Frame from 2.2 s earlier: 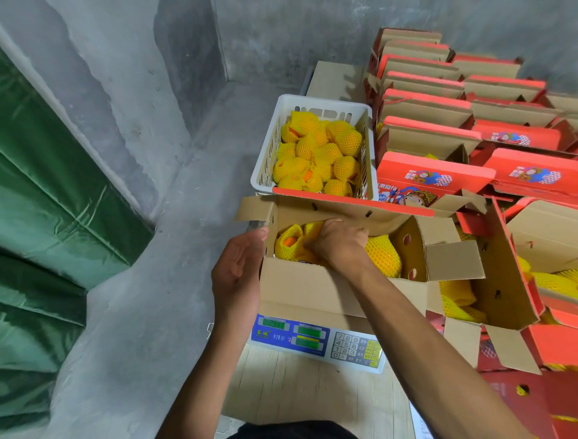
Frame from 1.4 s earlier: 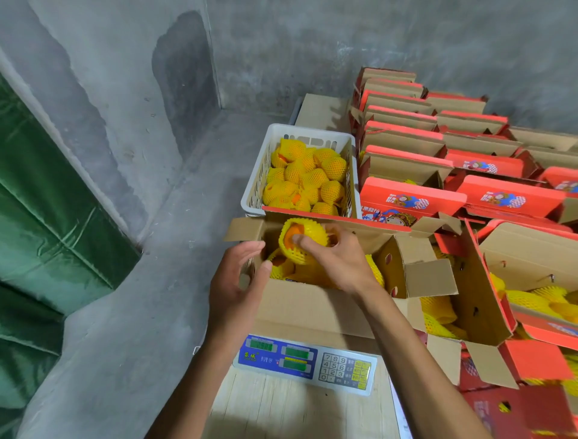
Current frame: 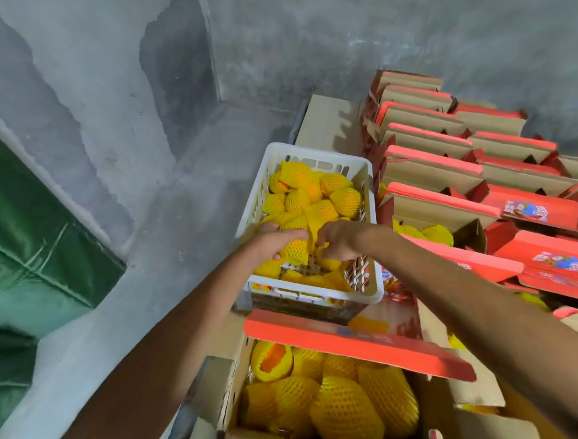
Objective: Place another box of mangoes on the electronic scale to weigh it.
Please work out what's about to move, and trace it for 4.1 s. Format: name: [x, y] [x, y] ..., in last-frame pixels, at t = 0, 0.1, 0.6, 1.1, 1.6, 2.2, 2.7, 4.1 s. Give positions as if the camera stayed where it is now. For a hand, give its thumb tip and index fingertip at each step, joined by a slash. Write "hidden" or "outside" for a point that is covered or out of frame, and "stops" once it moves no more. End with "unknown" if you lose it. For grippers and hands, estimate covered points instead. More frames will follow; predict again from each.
mango in yellow foam net: [295, 249] [300, 250] [299, 237] [298, 235] [298, 235] [298, 235] [298, 235] hidden
mango in yellow foam net: [295, 174] [295, 174] [295, 174] [295, 174] [285, 177] [280, 181] [284, 169] [317, 216]
left hand: [311, 231]/[293, 232] [314, 238]/[287, 235] [296, 241]/[292, 248] [287, 217]/[283, 211] [284, 205]/[280, 194] [283, 200]/[279, 196] [283, 204]/[278, 199] [310, 228]/[281, 209]
right hand: [327, 254]/[325, 248] [321, 250]/[322, 237] [306, 271]/[320, 266] [298, 229]/[303, 223] [282, 187]/[287, 163] [274, 190]/[282, 174] [273, 174]/[294, 165] [305, 228]/[330, 208]

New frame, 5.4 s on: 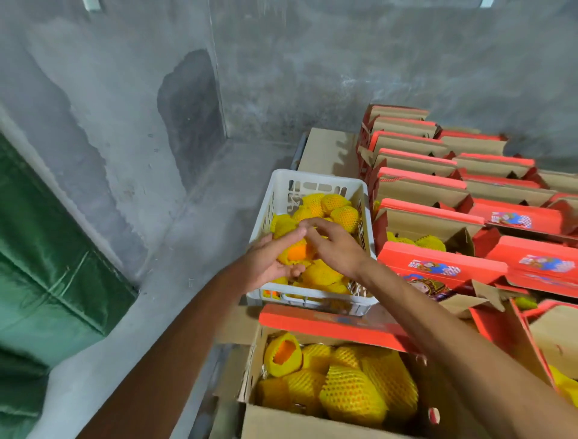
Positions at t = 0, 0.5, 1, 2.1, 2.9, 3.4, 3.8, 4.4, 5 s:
mango in yellow foam net: [294, 246] [314, 313] [320, 376] [284, 370] stops
mango in yellow foam net: [390, 380] [390, 380] [390, 380] [390, 380] [390, 380] [391, 373] [391, 366] [392, 355] [386, 373]
left hand: [307, 233]/[306, 230] [327, 356]/[312, 307] [350, 429]/[316, 371] [295, 400]/[299, 389] [294, 409]/[297, 401] [361, 403]/[352, 360] [372, 417]/[359, 367] [371, 411]/[351, 359] [348, 358]/[354, 349]
right hand: [301, 223]/[295, 229] [340, 339]/[334, 305] [365, 410]/[363, 408] [386, 425]/[372, 430] [378, 436]/outside [409, 395]/[404, 374] [390, 388]/[387, 360] [373, 383]/[395, 332] [368, 395]/[384, 349]

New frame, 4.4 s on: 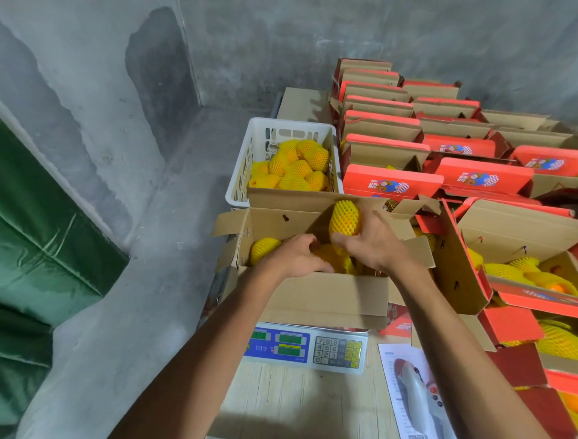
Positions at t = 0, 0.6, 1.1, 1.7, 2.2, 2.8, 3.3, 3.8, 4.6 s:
mango in yellow foam net: [345, 222] [340, 230] [330, 229] [315, 219] [296, 156] [283, 156] [280, 201] [276, 201] [276, 201]
mango in yellow foam net: hidden hidden hidden hidden hidden [297, 188] [301, 204] stops
left hand: [333, 268]/[320, 245] [315, 233]/[319, 227] [305, 226]/[309, 219] [295, 212]/[297, 206] [302, 163]/[288, 136] [288, 158]/[288, 142] [294, 189]/[285, 188] [266, 197]/[267, 187] [267, 205]/[273, 193]
right hand: [331, 238]/[348, 211] [325, 239]/[340, 221] [320, 229]/[343, 207] [307, 206]/[327, 207] [309, 138]/[308, 158] [308, 149]/[322, 161] [298, 204]/[303, 201] [303, 212]/[305, 216] [290, 180]/[294, 187]

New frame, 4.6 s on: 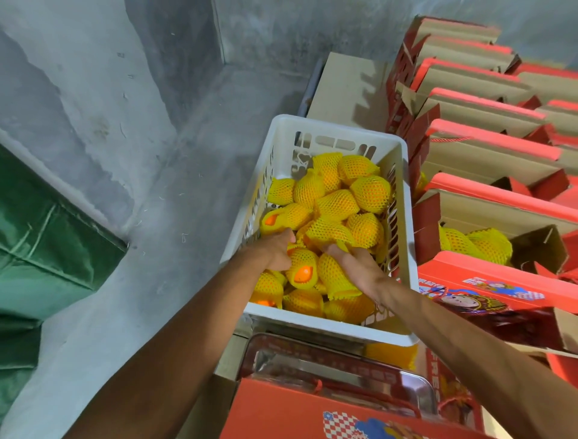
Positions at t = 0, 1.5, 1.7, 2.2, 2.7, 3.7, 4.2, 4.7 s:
open red cardboard box of mangoes: [348, 416] [348, 416] [348, 416] [348, 416] [348, 416] [348, 416] [348, 416] outside
mango in yellow foam net: [327, 234] [314, 264] [352, 389] outside outside outside stops
mango in yellow foam net: [339, 274] [425, 309] outside hidden outside outside outside outside
left hand: [284, 265]/[295, 241] [341, 230]/[345, 220] [387, 340]/[400, 298] outside outside outside outside outside
right hand: [325, 244]/[330, 248] [400, 218]/[378, 236] outside/[462, 302] unknown

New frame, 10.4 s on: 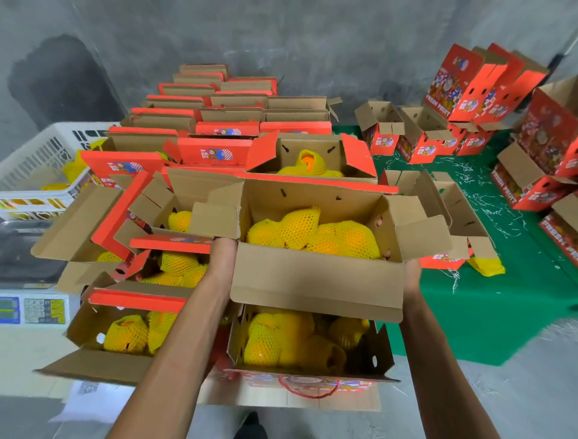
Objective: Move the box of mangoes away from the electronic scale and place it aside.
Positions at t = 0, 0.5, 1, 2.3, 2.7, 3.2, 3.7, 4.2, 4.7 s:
open red cardboard box of mangoes: [134, 156] [134, 156] [134, 156] [134, 156] [134, 156] [130, 155] [140, 162] [137, 160] [103, 123]

